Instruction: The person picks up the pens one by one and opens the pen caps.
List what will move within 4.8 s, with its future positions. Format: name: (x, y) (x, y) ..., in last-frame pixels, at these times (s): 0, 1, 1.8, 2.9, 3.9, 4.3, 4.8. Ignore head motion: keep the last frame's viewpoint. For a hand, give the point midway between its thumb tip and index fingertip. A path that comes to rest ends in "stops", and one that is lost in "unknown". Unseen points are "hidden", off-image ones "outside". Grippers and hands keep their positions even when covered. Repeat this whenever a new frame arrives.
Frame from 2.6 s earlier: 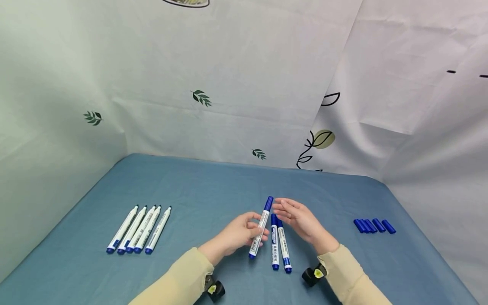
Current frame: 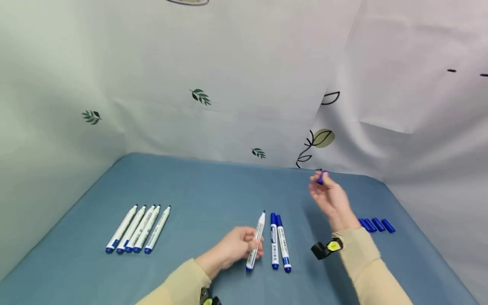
white marker pen: (255, 242) (247, 227) (237, 228) (190, 226) (170, 231) (173, 234) (174, 234)
left hand: (260, 249) (248, 227) (232, 227) (186, 222) (166, 229) stops

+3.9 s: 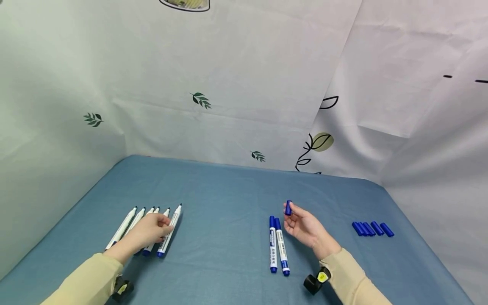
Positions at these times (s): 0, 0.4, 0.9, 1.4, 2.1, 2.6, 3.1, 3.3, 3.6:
left hand: (166, 230) (167, 232) (167, 231) (165, 230) (162, 227) (162, 225) (167, 222) (179, 227) (197, 235)

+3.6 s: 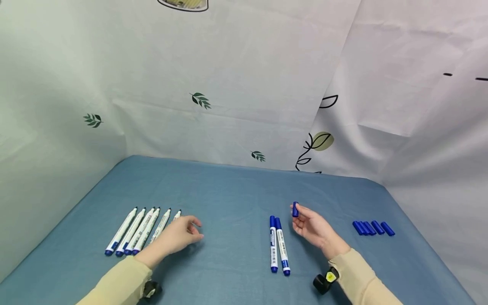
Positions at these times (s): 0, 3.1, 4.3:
blue pen cap: (295, 209) (394, 229) (393, 228)
left hand: (198, 235) (235, 251) (262, 239)
right hand: (293, 207) (398, 225) (340, 207)

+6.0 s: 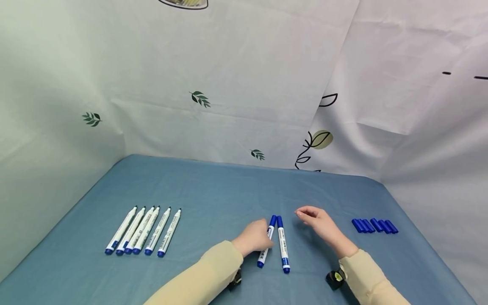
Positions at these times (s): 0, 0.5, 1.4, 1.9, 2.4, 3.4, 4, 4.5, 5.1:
white marker pen: (265, 246) (263, 244) (264, 241) (260, 241) (258, 236) (259, 217) (258, 209) (241, 220) (238, 214)
blue pen cap: (273, 220) (272, 218) (273, 211) (270, 210) (267, 206) (270, 189) (270, 183) (280, 188) (292, 193)
left hand: (266, 244) (264, 241) (265, 235) (264, 235) (263, 232) (263, 214) (262, 206) (243, 223) (240, 213)
right hand: (294, 215) (290, 215) (270, 210) (267, 209) (260, 202) (266, 185) (268, 178) unknown

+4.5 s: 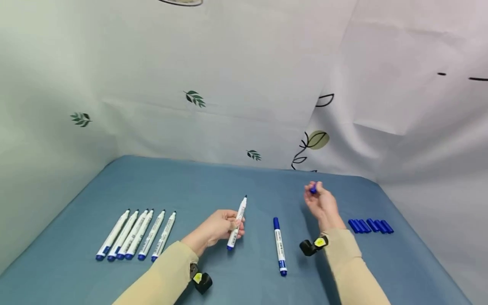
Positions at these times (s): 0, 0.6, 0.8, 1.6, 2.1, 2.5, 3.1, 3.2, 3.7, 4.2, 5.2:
white marker pen: (237, 223) (234, 216) (234, 218) (227, 223) (206, 226) (191, 230) (181, 236) (181, 236) (181, 237) (180, 237) (176, 239)
blue pen cap: (277, 189) (289, 194) (289, 196) (289, 203) (289, 206) (289, 207) (288, 209) stops
left hand: (240, 225) (237, 216) (235, 217) (225, 224) (201, 223) (186, 226) (171, 234) (171, 234) (172, 234) (173, 234) (170, 230)

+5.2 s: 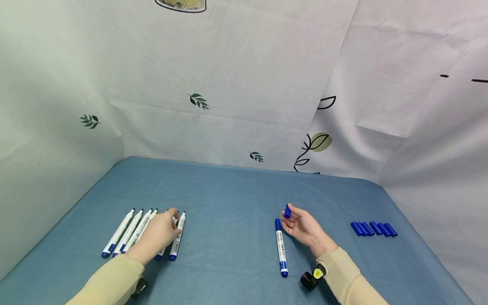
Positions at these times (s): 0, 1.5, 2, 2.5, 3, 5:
blue pen cap: (287, 211) (289, 212) (297, 213) (327, 213) (377, 211) hidden
left hand: (173, 229) (189, 228) (222, 242) (233, 246) stops
right hand: (286, 208) (287, 209) (295, 209) (326, 209) (375, 206) unknown

